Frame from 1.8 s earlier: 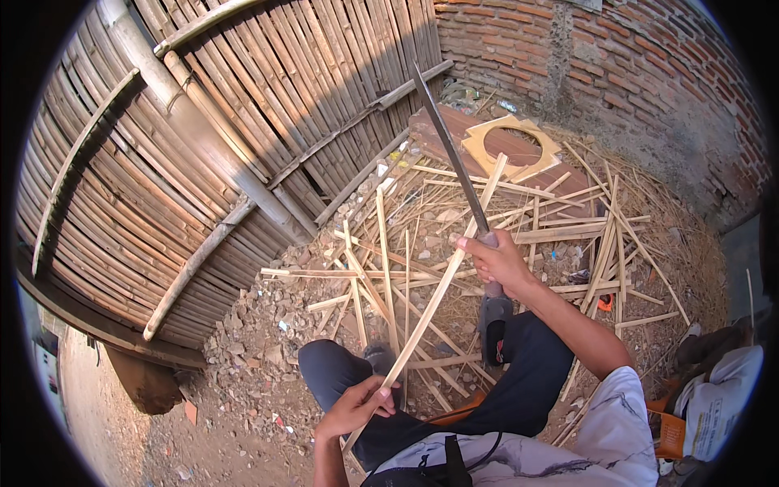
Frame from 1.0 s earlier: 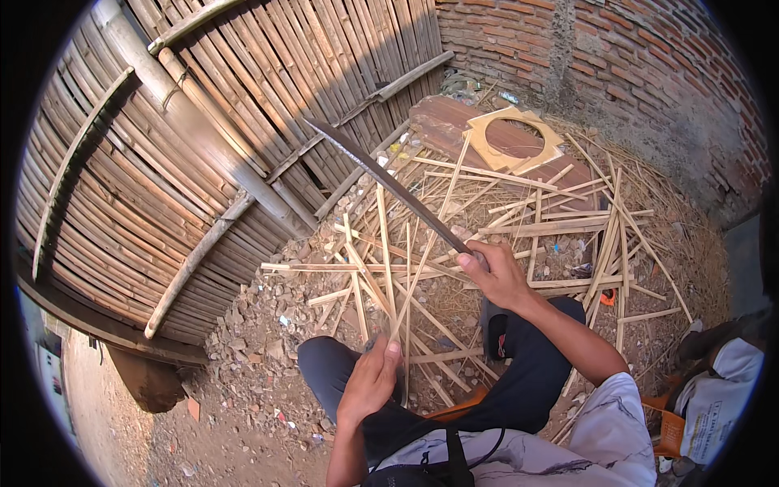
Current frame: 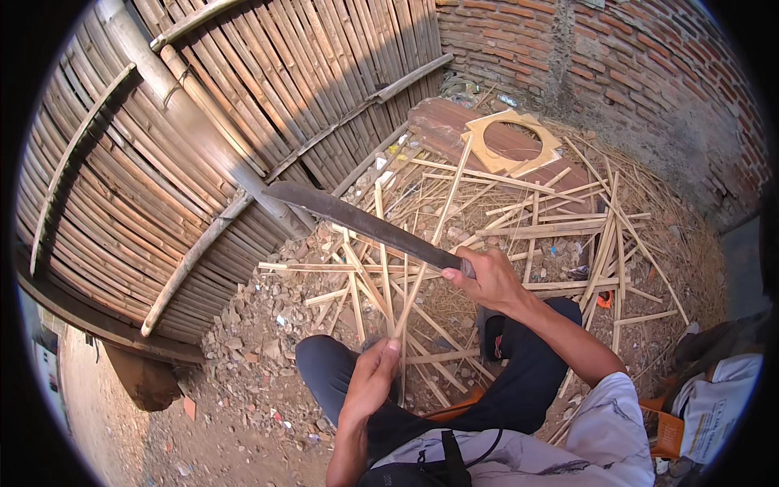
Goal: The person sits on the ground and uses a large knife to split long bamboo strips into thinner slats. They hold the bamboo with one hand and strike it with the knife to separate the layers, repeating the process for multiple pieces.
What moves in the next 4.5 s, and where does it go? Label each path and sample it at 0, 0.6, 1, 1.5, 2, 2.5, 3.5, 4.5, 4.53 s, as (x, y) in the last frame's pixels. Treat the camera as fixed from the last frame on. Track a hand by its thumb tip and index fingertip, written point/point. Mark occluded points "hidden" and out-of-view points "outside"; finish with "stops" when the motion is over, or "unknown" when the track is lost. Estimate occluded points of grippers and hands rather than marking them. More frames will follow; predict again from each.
large machete knife: (383, 231) (370, 263) (369, 261) (380, 232) (416, 188) (380, 237) (411, 207) (582, 156) (582, 157)
long bamboo strip: (416, 282) (418, 291) (417, 292) (411, 286) (402, 299) (406, 294) (411, 317) (400, 253) (401, 254)
left hand: (393, 342)/(398, 365) (396, 342)/(398, 365) (396, 341)/(399, 367) (389, 348)/(392, 366) (373, 367)/(376, 390) (383, 355)/(384, 385) (379, 384)/(381, 408) (343, 293)/(335, 290) (343, 296)/(335, 294)
right hand: (442, 275)/(458, 265) (437, 290)/(455, 272) (435, 289)/(451, 269) (438, 272)/(457, 255) (460, 234)/(478, 232) (440, 275)/(457, 261) (464, 242)/(482, 238) (545, 186)/(536, 187) (545, 187)/(536, 189)

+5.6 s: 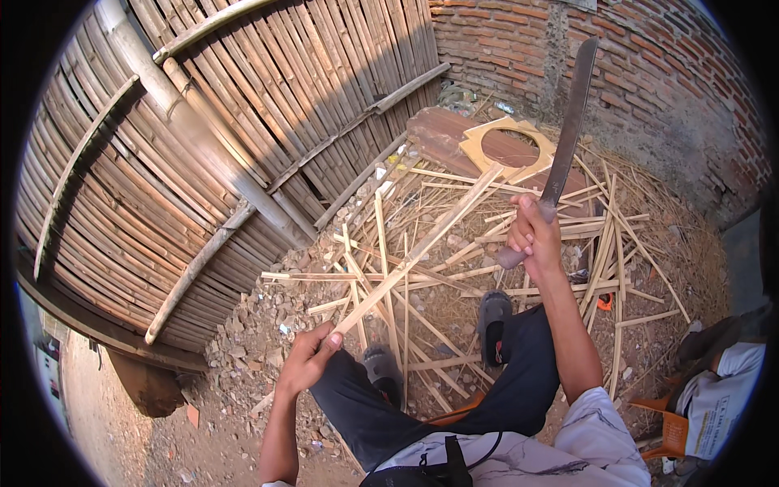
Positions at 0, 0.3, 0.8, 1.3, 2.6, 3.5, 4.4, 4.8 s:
large machete knife: (562, 161) (554, 143) (534, 187) (519, 194) (406, 230) (399, 272) (411, 337) (413, 345)
long bamboo strip: (383, 287) (377, 287) (386, 220) (414, 233) (401, 274) (391, 280) (372, 273) (360, 276)
left hand: (339, 334)/(332, 349) (334, 332)/(329, 345) (362, 268)/(359, 264) (390, 278)/(387, 272) (401, 205)/(404, 190) (384, 208)/(388, 197) (325, 182)/(321, 178) (304, 186)/(297, 185)
right hand: (523, 198)/(517, 206) (531, 198)/(510, 207) (554, 225)/(506, 256) (544, 225)/(506, 270) (429, 276)/(425, 303) (409, 299)/(409, 326) (417, 366)/(424, 371) (423, 372)/(429, 376)

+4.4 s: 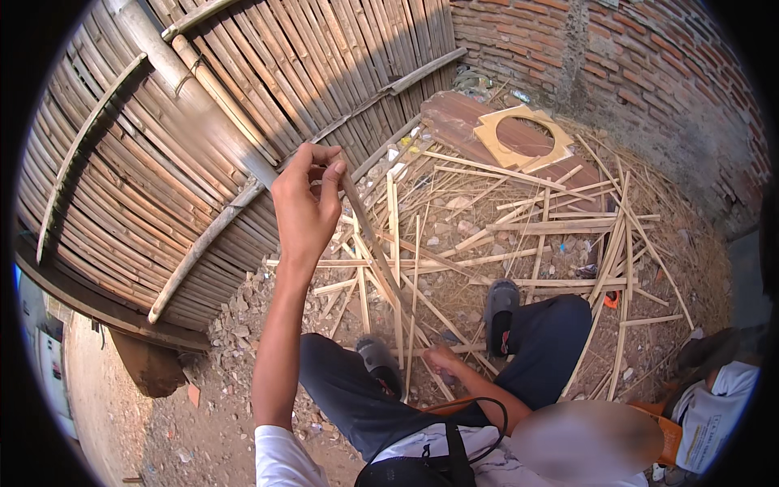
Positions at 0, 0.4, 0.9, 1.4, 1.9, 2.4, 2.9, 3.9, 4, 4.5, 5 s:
large machete knife: (415, 324) (416, 332) (413, 329) (419, 289) (391, 184) (383, 193) (381, 189) (418, 169) (416, 163) (417, 144) (425, 137)
long bamboo strip: (380, 258) (367, 262) (360, 265) (361, 266) (379, 259) (380, 256) (381, 256) (386, 258) (389, 259) (392, 259) (400, 260)
left hand: (334, 164)/(330, 160) (311, 168)/(304, 167) (305, 174)/(302, 171) (312, 186)/(308, 181) (342, 192)/(346, 178) (351, 192)/(353, 180) (353, 190)/(353, 178) (352, 193)/(352, 180) (360, 198)/(360, 182) (370, 205)/(372, 175) (377, 217)/(373, 185)
right hand: (420, 353)/(427, 358) (426, 359)/(431, 364) (426, 356)/(431, 363) (415, 320)/(423, 327) (414, 228)/(414, 272) (396, 231)/(402, 274) (395, 227)/(406, 269) (397, 225)/(397, 237) (391, 223)/(388, 223) (388, 210)/(392, 207) (395, 208)/(401, 204)

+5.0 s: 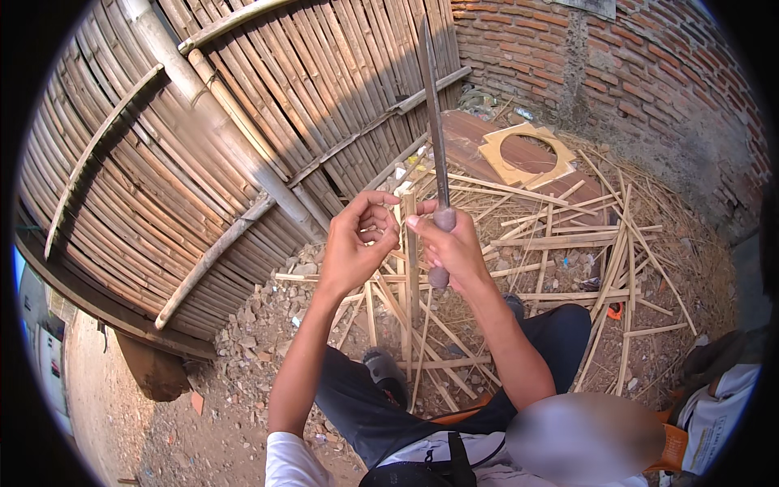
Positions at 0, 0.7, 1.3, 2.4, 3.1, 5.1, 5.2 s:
large machete knife: (438, 152) (453, 167) (440, 199) (411, 210) (407, 213) (397, 217) (395, 214)
long bamboo strip: (413, 268) (413, 267) (412, 259) (401, 263) (400, 262) (394, 261) (392, 263)
left hand: (392, 226)/(389, 196) (410, 197)/(421, 188) (402, 187)/(410, 176) (392, 190)/(393, 186) (384, 189)/(381, 190) (371, 189)/(350, 204) (371, 191)/(350, 205)
right hand: (410, 218)/(415, 215) (445, 209)/(431, 223) (455, 234)/(430, 269) (421, 230)/(404, 267) (416, 236)/(406, 272) (387, 263)/(398, 268) (383, 259)/(396, 266)

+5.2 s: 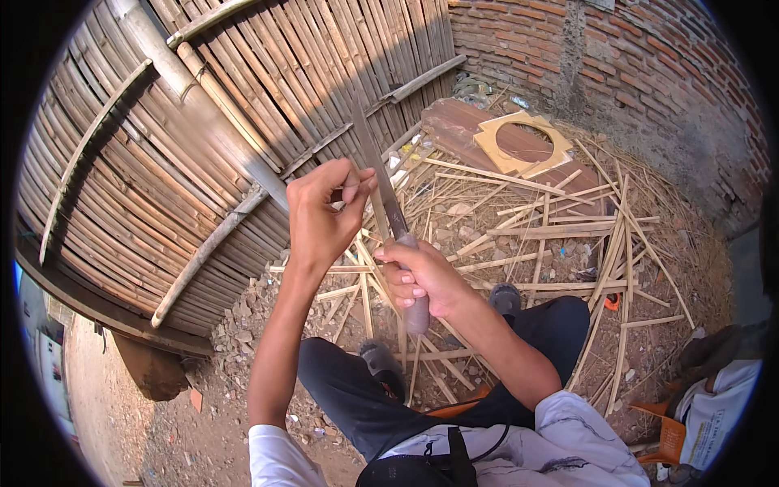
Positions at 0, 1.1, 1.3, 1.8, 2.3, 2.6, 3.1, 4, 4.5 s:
large machete knife: (391, 205) (382, 251) (387, 253) (435, 296) (392, 271) (412, 320) (424, 352) (438, 312) (378, 288)
long bamboo strip: (388, 256) (373, 257) (377, 258) (368, 264) (377, 270) (376, 275) (374, 279) (330, 274) (295, 327)
left hand: (365, 182)/(343, 196) (337, 175)/(318, 192) (341, 179)/(324, 192) (319, 175)/(337, 173) (326, 168)/(335, 197) (319, 182)/(325, 211) (291, 192)/(304, 221) (161, 251)/(177, 274) (157, 392)/(176, 403)
right hand: (379, 251)/(393, 259) (379, 301)/(387, 304) (383, 302)/(396, 308) (423, 327)/(428, 332) (389, 321)/(397, 326) (415, 355)/(421, 357) (422, 377)/(424, 380) (430, 334)/(430, 346) (412, 323)/(416, 316)

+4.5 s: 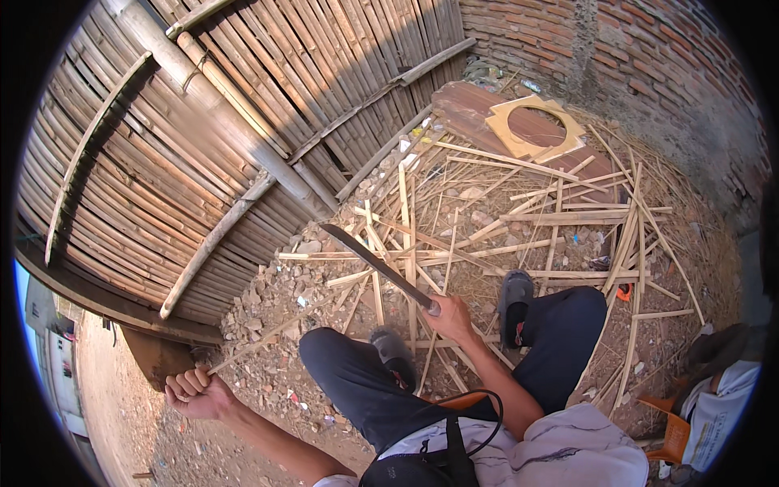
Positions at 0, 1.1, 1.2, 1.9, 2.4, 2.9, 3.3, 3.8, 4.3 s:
large machete knife: (389, 274) (540, 183) (544, 183) (515, 177) (491, 149) (357, 254) (393, 228) (402, 238) (545, 164)
long bamboo strip: (304, 315) (394, 251) (397, 252) (408, 245) (390, 234) (408, 259) (417, 277) (424, 285) (344, 305)
left hand: (164, 385)/(183, 395) (206, 371)/(219, 381) (207, 371)/(220, 381) (273, 339)/(254, 326) (345, 324)/(353, 352) (384, 318)/(387, 346) (401, 331)/(404, 356) (402, 340)/(402, 358) (330, 368)/(339, 389)
right hand: (425, 310)/(429, 302) (512, 189)/(503, 197) (515, 187)/(508, 198) (480, 180)/(470, 181) (463, 201)/(451, 214) (416, 294)/(439, 276) (446, 265)/(466, 250) (458, 265)/(476, 247) (549, 170)/(560, 198)

